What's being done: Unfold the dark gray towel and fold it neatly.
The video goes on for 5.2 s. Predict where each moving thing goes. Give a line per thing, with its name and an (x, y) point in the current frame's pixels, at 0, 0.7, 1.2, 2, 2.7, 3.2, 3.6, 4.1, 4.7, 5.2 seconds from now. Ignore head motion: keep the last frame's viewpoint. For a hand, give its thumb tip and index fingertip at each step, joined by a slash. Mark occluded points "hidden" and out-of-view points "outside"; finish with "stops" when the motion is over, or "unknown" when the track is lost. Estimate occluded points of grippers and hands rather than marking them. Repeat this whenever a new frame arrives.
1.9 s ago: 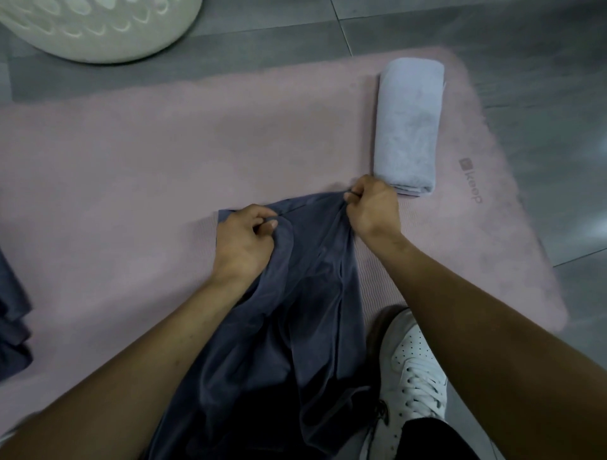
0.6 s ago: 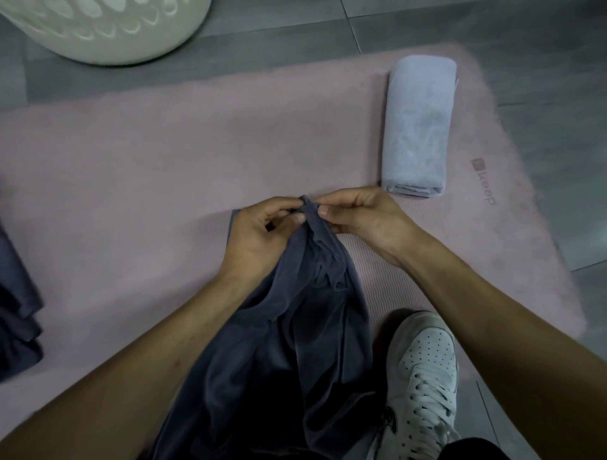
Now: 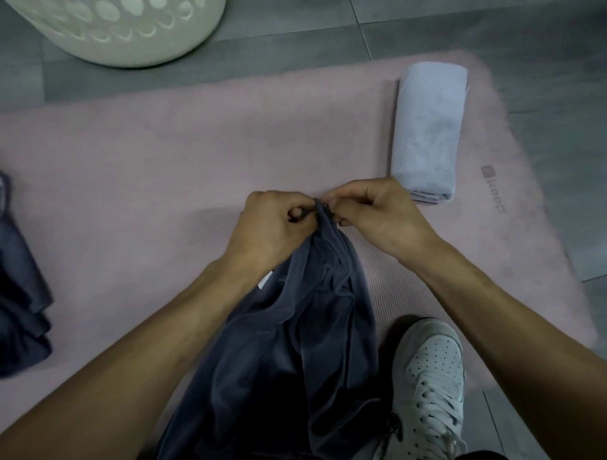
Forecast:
dark gray towel with white tag: (289, 346) (288, 343) outside hidden hidden outside outside (234, 427) (270, 348) (289, 351)
left hand: (311, 213)/(323, 214) (262, 248)/(259, 253) unknown
right hand: (330, 201)/(321, 199) (346, 225)/(349, 213) unknown

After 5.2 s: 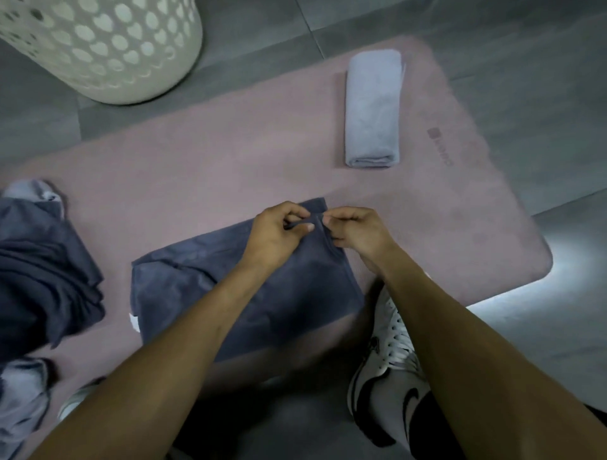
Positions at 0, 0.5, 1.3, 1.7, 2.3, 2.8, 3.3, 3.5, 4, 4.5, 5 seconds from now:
dark gray towel with white tag: (266, 287) (271, 287) (269, 288) (230, 319) (146, 394) outside outside outside outside outside (118, 268)
left hand: (310, 225)/(309, 218) (314, 217)/(317, 210) (297, 207)/(293, 204) (204, 259)/(208, 252) (25, 328)/(15, 343) outside unknown
right hand: (323, 218)/(320, 217) (337, 218)/(324, 215) (334, 250)/(334, 253) (327, 304)/(328, 312) (290, 326)/(298, 324) (155, 191)/(94, 240) unknown

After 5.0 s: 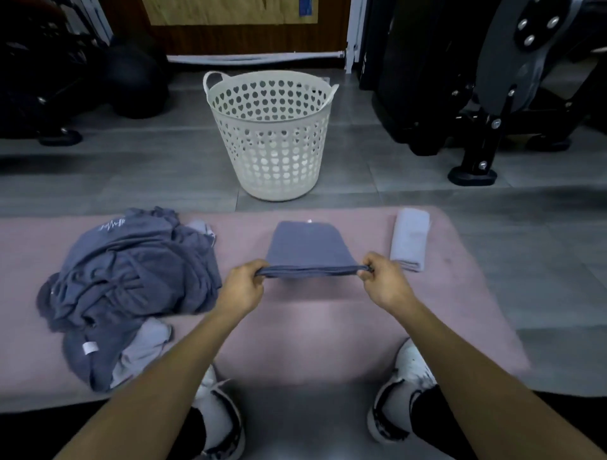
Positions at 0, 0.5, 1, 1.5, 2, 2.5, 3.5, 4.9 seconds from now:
dark gray towel with white tag: (309, 252) (308, 345) (307, 337) (309, 337) (308, 336) (306, 335) (304, 338) (308, 343)
left hand: (256, 280)/(268, 272) (265, 362)/(270, 364) (272, 302)/(271, 306) (273, 301)/(271, 303) (291, 324)/(279, 305) (297, 372)/(292, 350) (270, 336)/(272, 326) (293, 352)/(293, 322)
right hand: (363, 271)/(365, 275) (366, 364)/(369, 369) (344, 302)/(346, 305) (342, 299)/(343, 301) (322, 344)/(326, 321) (329, 364)/(330, 348) (341, 324)/(341, 318) (327, 342)/(328, 328)

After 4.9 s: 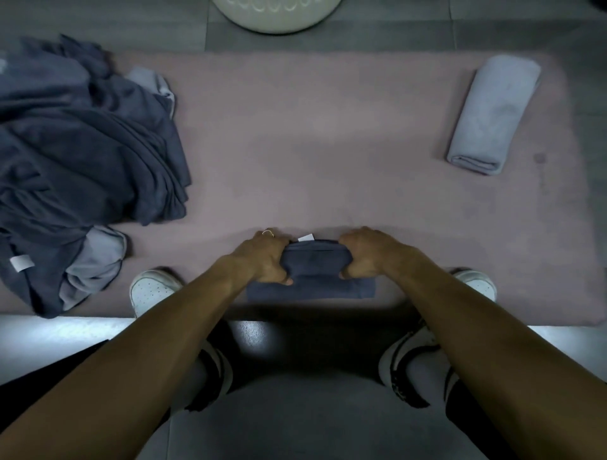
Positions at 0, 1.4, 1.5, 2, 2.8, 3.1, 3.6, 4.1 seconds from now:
dark gray towel with white tag: (313, 270) (576, 121) (553, 127) (562, 128) (550, 135) stops
dark gray towel with white logo: hidden hidden hidden hidden hidden hidden (42, 167) (94, 176)
folded light gray towel: (493, 114) (512, 103) (506, 105) (506, 112) (493, 136) stops
left hand: (292, 284)/(294, 240) (492, 156)/(503, 130) (489, 162)/(498, 134) (482, 149)/(477, 129) (446, 163)/(459, 165) (160, 177)/(186, 173) (39, 218)/(56, 200) (82, 195)/(90, 185)
right hand: (340, 275)/(343, 252) (605, 108)/(600, 106) (564, 130)/(562, 145) (550, 162)/(560, 163) (517, 163)/(509, 160) (341, 131)/(327, 125) (96, 170)/(77, 180) (165, 173)/(157, 179)

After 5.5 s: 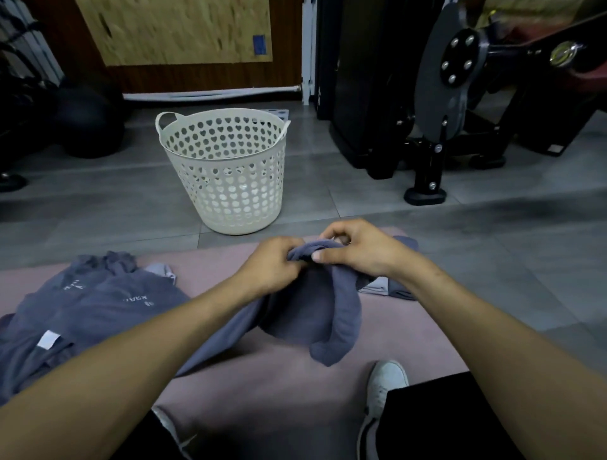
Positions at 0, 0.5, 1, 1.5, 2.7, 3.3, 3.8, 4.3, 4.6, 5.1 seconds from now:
dark gray towel with white logo: (308, 304) (289, 301) (290, 310) (293, 292) (258, 279) (262, 270) (288, 248) (265, 238) (234, 159) (274, 31)
left hand: (302, 262)/(307, 263) (268, 258)/(271, 256) (307, 266)/(294, 269) (296, 262)/(289, 274) (230, 267)/(245, 263) (253, 243)/(238, 237) (274, 273)/(259, 229) (207, 199)/(215, 204) (173, 68)/(186, 72) outside
right hand: (314, 255)/(321, 251) (319, 253)/(334, 257) (329, 233)/(323, 236) (333, 228)/(318, 216) (314, 229)/(311, 234) (288, 231)/(298, 240) (306, 217)/(302, 220) (367, 208)/(350, 196) (374, 57)/(363, 65) unknown

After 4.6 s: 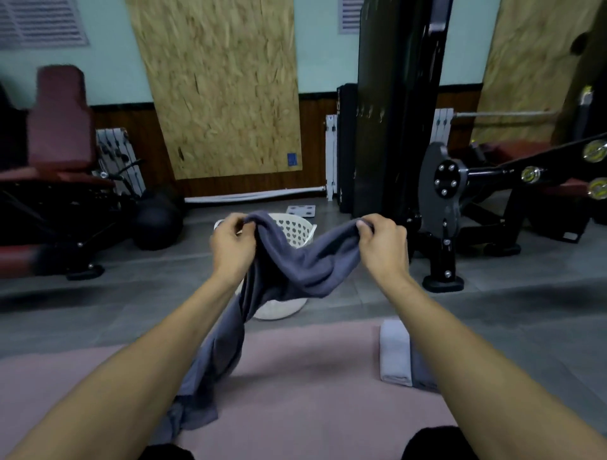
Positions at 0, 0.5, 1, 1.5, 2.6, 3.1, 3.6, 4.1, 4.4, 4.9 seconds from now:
dark gray towel with white logo: (280, 273) (307, 225) (322, 257) (308, 246) (288, 333) (292, 444) (287, 410) (291, 413) stops
left hand: (250, 227)/(257, 229) (218, 87)/(225, 88) (175, 50)/(187, 63) (237, 128)/(242, 127) (213, 192)/(213, 189) (260, 343)/(252, 351) (259, 363)/(253, 370) (256, 364)/(253, 367) (253, 367)/(253, 369) (253, 356)/(254, 355)
right hand: (363, 220)/(357, 221) (380, 58)/(364, 54) (416, 35)/(403, 54) (344, 118)/(341, 127) (337, 193)/(330, 190) (333, 348)/(339, 359) (308, 359)/(312, 365) (301, 357)/(304, 362) (301, 362)/(302, 368) (301, 361)/(302, 366)

